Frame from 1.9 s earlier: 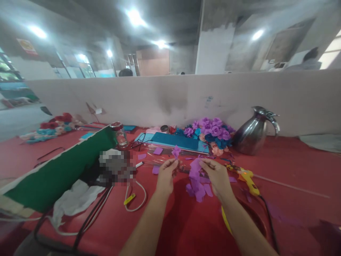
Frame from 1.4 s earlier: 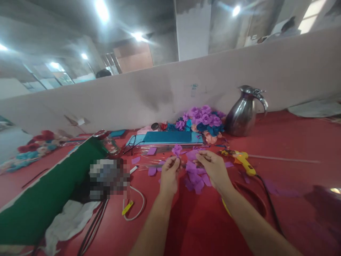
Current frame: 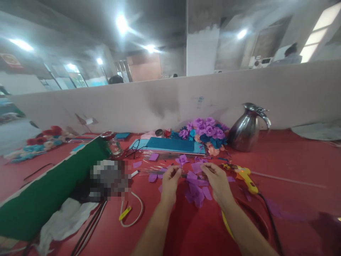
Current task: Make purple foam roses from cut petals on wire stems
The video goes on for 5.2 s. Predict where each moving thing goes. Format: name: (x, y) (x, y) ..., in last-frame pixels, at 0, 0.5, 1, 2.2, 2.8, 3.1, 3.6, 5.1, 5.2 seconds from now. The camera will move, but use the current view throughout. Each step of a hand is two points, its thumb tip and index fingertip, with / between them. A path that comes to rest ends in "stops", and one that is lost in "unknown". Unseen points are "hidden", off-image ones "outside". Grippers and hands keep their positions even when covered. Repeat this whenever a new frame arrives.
purple foam rose on wire stem: (182, 161) (184, 162) (167, 159) (184, 163) (189, 166) stops
left hand: (183, 169)/(182, 168) (184, 170)/(182, 169) (172, 166)/(170, 168) (187, 173)/(184, 174) (191, 176)/(185, 179) (191, 176)/(187, 177) (192, 177)/(187, 177) (189, 171)/(187, 171) (189, 171)/(187, 170)

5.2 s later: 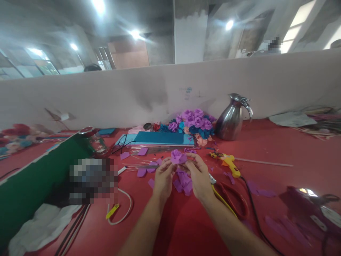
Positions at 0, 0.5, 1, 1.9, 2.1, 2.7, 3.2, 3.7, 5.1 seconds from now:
purple foam rose on wire stem: (178, 157) (175, 158) (178, 159) (178, 161) (177, 162) (177, 164) (177, 164) (177, 162) (175, 162)
left hand: (177, 164)/(175, 163) (176, 164)/(175, 164) (177, 165)/(176, 165) (179, 168)/(178, 165) (180, 169)/(178, 165) (180, 171)/(179, 167) (182, 170)/(179, 168) (180, 168)/(179, 164) (178, 168)/(176, 163)
right hand: (185, 161)/(186, 156) (178, 164)/(183, 155) (179, 165)/(176, 163) (179, 167)/(177, 169) (178, 168)/(176, 170) (177, 169)/(173, 167) (176, 169)/(173, 163) (183, 162)/(183, 162) (184, 163)/(184, 165)

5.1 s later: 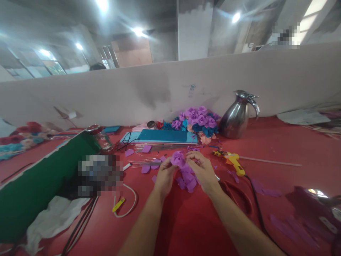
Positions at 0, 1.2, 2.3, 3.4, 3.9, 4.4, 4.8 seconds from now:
large scissors with yellow and red handles: (223, 187) (223, 187) (223, 187) (223, 193) (207, 203) (208, 204) (210, 204)
left hand: (181, 165)/(179, 161) (179, 164)/(176, 164) (187, 170)/(184, 162) (175, 161)/(174, 158) (181, 166)/(179, 162) stops
right hand: (188, 160)/(187, 162) (180, 164)/(179, 160) (180, 166)/(177, 164) (223, 209)/(217, 187) (202, 208)/(195, 199) (203, 211)/(195, 198) (210, 210)/(198, 196)

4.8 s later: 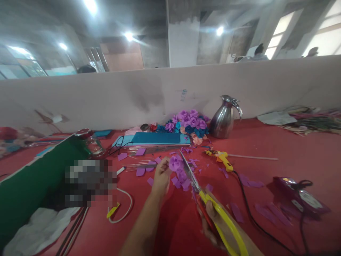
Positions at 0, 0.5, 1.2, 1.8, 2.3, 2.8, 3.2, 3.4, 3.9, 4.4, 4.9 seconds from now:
purple foam rose on wire stem: (175, 164) (176, 163) (171, 159) (174, 155) (177, 158) (176, 159) (176, 158) (176, 159) (175, 171) (176, 174) (180, 175)
large scissors with yellow and red handles: (204, 198) (205, 197) (214, 184) (207, 189) (200, 194) (200, 193) (201, 195) (204, 195) (215, 188) (223, 206) (223, 206)
left hand: (177, 166)/(174, 165) (178, 166)/(175, 162) (173, 161)/(172, 160) (174, 162)/(173, 159) (175, 163)/(174, 161) (175, 163)/(174, 160) (175, 163)/(174, 160) (174, 163)/(174, 160) (175, 179)/(173, 177) (176, 186)/(175, 185) (184, 188)/(184, 187)
right hand: (204, 203)/(193, 193) (204, 202)/(195, 194) (210, 192)/(211, 178) unknown

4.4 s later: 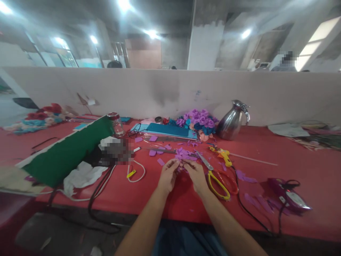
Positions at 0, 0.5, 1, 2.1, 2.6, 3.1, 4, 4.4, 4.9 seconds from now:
yellow hot glue gun: (224, 155) (224, 155) (224, 155) hidden (228, 147) (206, 168) (201, 169) stops
left hand: (181, 162)/(180, 162) (187, 165)/(187, 166) (183, 163)/(185, 162) (176, 159)/(174, 158) (177, 158)/(176, 156) (176, 160)/(177, 158) (177, 161)/(179, 158) stops
right hand: (183, 163)/(180, 160) (185, 163)/(183, 163) (186, 162)/(186, 167) unknown

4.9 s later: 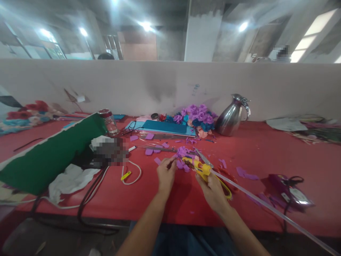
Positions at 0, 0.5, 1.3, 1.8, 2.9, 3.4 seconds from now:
yellow hot glue gun: (201, 168) (200, 166) (202, 167) hidden (225, 151) (225, 151)
left hand: (176, 161)/(178, 158) (176, 161)/(178, 158) (175, 161)/(177, 158) (175, 159)/(175, 158) (184, 158)/(184, 155) (181, 156)/(179, 155)

